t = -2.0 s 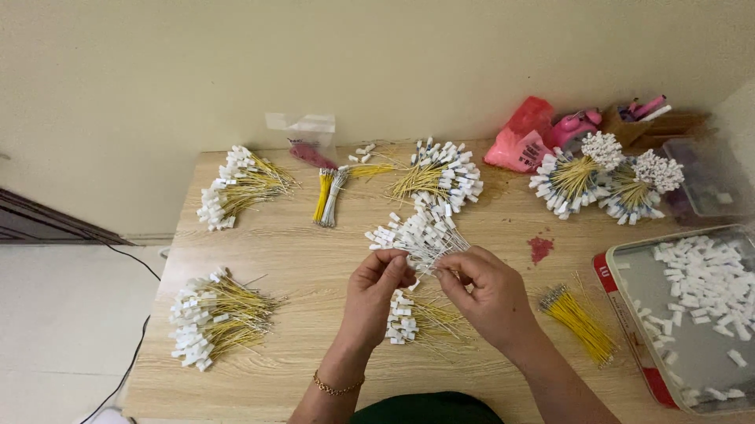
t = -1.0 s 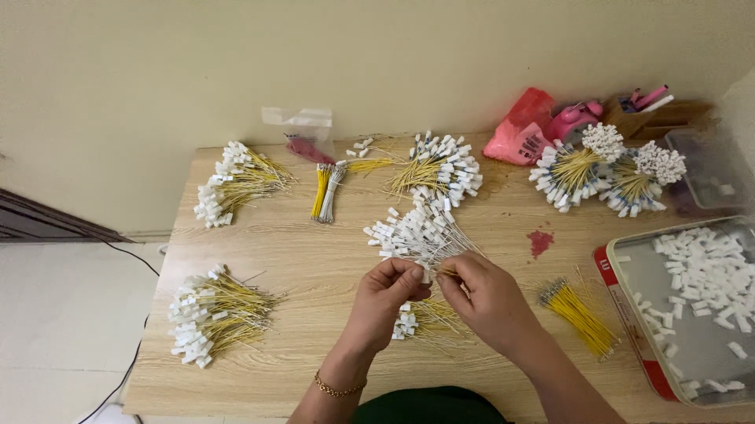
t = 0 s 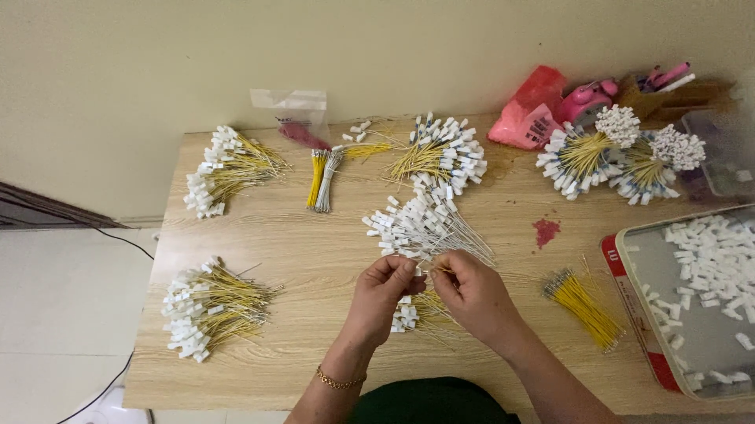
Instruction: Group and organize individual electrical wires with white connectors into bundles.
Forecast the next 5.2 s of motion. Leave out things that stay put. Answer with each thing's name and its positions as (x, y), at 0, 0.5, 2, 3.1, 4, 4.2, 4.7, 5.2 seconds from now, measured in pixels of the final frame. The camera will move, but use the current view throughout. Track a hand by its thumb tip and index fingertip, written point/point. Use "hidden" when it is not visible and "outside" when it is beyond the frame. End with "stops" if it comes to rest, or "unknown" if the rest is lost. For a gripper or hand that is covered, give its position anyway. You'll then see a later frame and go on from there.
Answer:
white wire with connector: (419, 271) (423, 277) (420, 288) hidden hidden hidden hidden hidden
yellow wire: (440, 269) (445, 274) (435, 289) hidden hidden hidden hidden hidden
yellow wire: hidden hidden hidden (454, 267) (451, 279) (448, 280) (446, 280) (445, 286)
left hand: (408, 264)/(413, 268) (410, 269)/(415, 275) (411, 279)/(416, 284) (412, 269)/(407, 266) (399, 271)/(418, 274) (404, 273)/(422, 277) stops
right hand: (434, 274)/(437, 271) (438, 281)/(440, 277) (427, 293)/(430, 284) (450, 275)/(447, 270) (444, 287)/(445, 275) (443, 287)/(444, 278) (438, 287)/(439, 279) (438, 292)/(442, 283)

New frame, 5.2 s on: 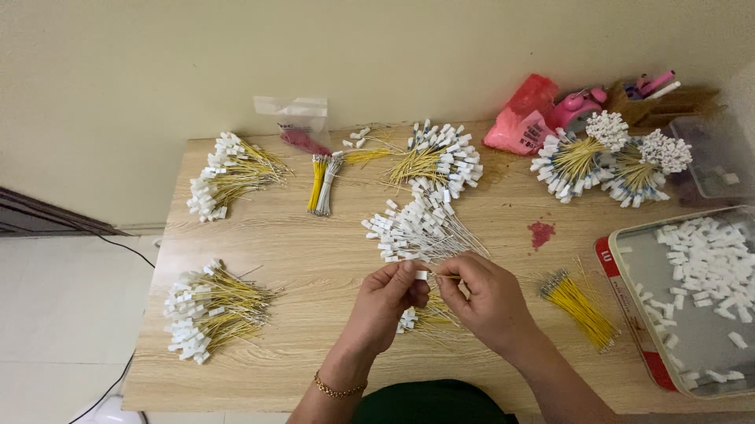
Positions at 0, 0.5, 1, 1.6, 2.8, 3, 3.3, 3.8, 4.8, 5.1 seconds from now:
white wire with connector: hidden hidden hidden hidden (412, 261) (417, 265) (426, 271) (424, 280) hidden hidden
left hand: (407, 263)/(425, 272) (412, 266)/(426, 277) (415, 272)/(426, 283) (384, 252)/(377, 242) (398, 259)/(413, 252) (400, 259)/(419, 258) (411, 263)/(423, 265) (412, 274)/(423, 277) (397, 257)/(391, 247) (404, 254)/(400, 245)
right hand: (441, 283)/(444, 274) (447, 283)/(451, 274) (438, 285)/(442, 280) (431, 297)/(430, 291) (445, 272)/(449, 260) (446, 277)/(449, 267) (444, 279)/(446, 269) (437, 282)/(441, 278) (566, 277)/(571, 269) (584, 293)/(600, 285)

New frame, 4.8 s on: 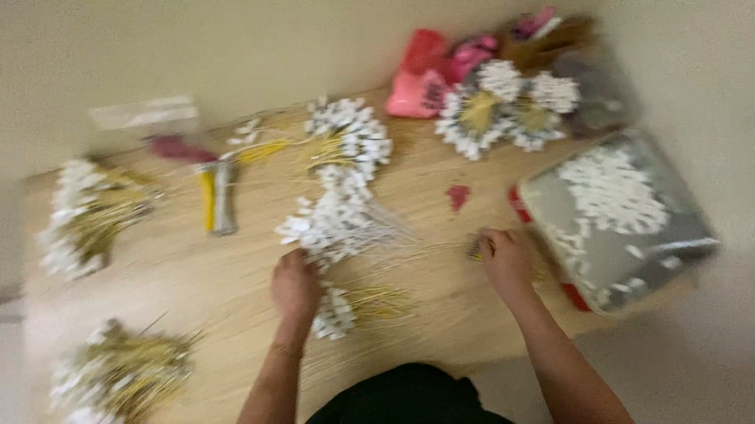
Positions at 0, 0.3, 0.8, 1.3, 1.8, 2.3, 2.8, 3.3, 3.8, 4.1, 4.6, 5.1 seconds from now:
small bunch of yellow wires: hidden hidden (503, 243) (520, 239) (531, 219) (436, 235) (366, 292) (366, 290) (371, 281) (360, 296) (353, 314) (424, 241)
white wire with connector: hidden hidden hidden hidden hidden (309, 273) (321, 297) (315, 301) (323, 303) (326, 300) (333, 320) hidden
left hand: (316, 265)/(307, 255) (323, 259)/(317, 250) (333, 260)/(327, 251) (320, 259)/(316, 247) (294, 268)/(293, 251) (310, 285)/(305, 269) (303, 303)/(314, 290) (303, 309)/(313, 287) (315, 308)/(323, 287) (324, 306)/(332, 288) (334, 320)/(341, 309) (336, 294)/(330, 286)
right hand: (483, 242)/(486, 233) (502, 251)/(513, 240) (502, 251)/(511, 250) (517, 242)/(526, 238) (524, 226)/(531, 217) (416, 254)/(414, 253) (359, 308)/(355, 280) (358, 309)/(354, 281) (357, 300)/(357, 291) (356, 314)/(354, 296) (352, 326)/(356, 315) (416, 249)/(413, 244)

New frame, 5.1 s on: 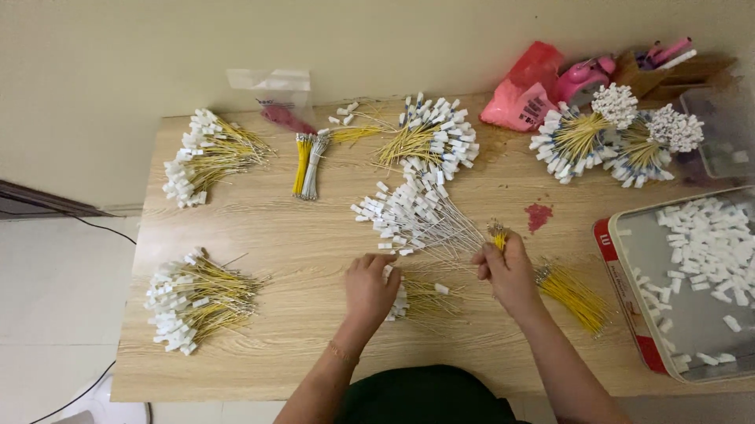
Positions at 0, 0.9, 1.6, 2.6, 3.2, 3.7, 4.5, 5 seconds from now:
small bunch of yellow wires: (499, 239) (457, 258) (439, 274) (437, 270) (457, 273) (481, 260) (454, 248) (453, 253)
white wire with connector: hidden (407, 246) (406, 269) (414, 273) (444, 275) (465, 260) hidden hidden
left hand: (397, 269)/(393, 260) (394, 248)/(400, 240) (390, 269)/(400, 259) (399, 271)/(407, 268) (384, 290)/(383, 287) (394, 239)/(392, 232) (391, 249)/(396, 244) (400, 259)/(404, 250)
right hand: (489, 245)/(486, 240) (439, 267)/(439, 255) (427, 287)/(432, 272) (427, 278)/(428, 270) (451, 281)/(463, 282) (472, 270)/(483, 267) (441, 258)/(438, 250) (431, 261)/(434, 259)

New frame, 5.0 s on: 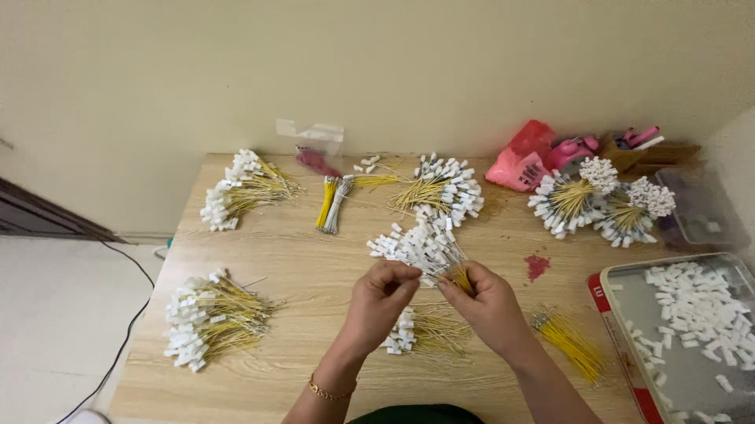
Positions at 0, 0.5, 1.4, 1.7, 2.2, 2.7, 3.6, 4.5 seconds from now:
small bunch of yellow wires: (461, 280) (452, 288) (458, 293) (455, 295) (452, 294) (432, 303) (460, 287) (460, 288)
white wire with connector: (426, 279) (425, 287) (425, 289) (422, 293) (423, 298) (417, 305) hidden hidden
left hand: (414, 283)/(418, 276) (420, 288)/(423, 289) (413, 288)/(417, 280) (409, 289)/(414, 278) (412, 292)/(415, 283) (408, 300)/(410, 296) (389, 288)/(386, 279) (412, 286)/(416, 284)
right hand: (442, 286)/(444, 285) (435, 297)/(439, 296) (445, 301)/(447, 286) (443, 305)/(447, 290) (437, 303)/(441, 300) (427, 310)/(432, 303) (448, 293)/(446, 294) (443, 294)/(439, 293)

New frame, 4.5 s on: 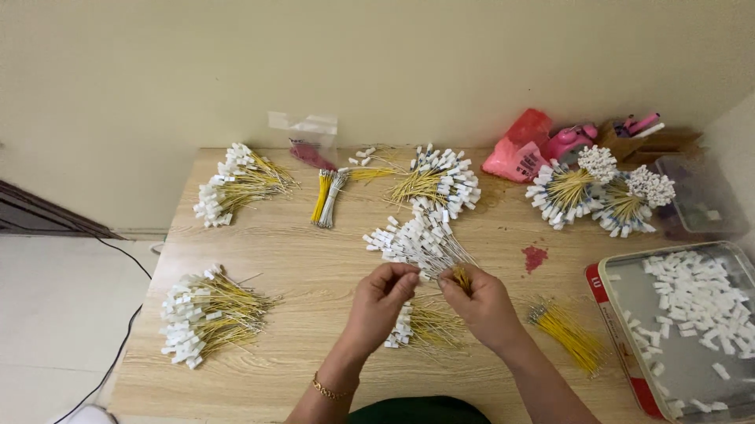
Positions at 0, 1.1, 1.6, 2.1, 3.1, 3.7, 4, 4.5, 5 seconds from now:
small bunch of yellow wires: (461, 278) (455, 282) (447, 286) (420, 306) (454, 272) (454, 272) (460, 280) (449, 283) (444, 288)
white wire with connector: (425, 276) (417, 284) (419, 288) (407, 304) hidden hidden hidden hidden hidden
white wire with connector: hidden hidden hidden hidden (401, 266) (424, 277) (420, 275) (412, 284) (418, 287)
left hand: (412, 278)/(416, 275) (401, 272)/(413, 276) (407, 277)/(415, 283) (401, 301)/(405, 307) (399, 272)/(396, 265) (419, 281)/(424, 285) (409, 272)/(421, 280) (397, 269)/(415, 277) (406, 275)/(417, 279)
right hand: (444, 285)/(440, 284) (439, 289)/(441, 283) (435, 291)/(437, 286) (414, 312)/(427, 315) (444, 278)/(440, 287) (442, 278)/(441, 286) (443, 290)/(439, 284) (435, 291)/(438, 284) (433, 291)/(438, 282)

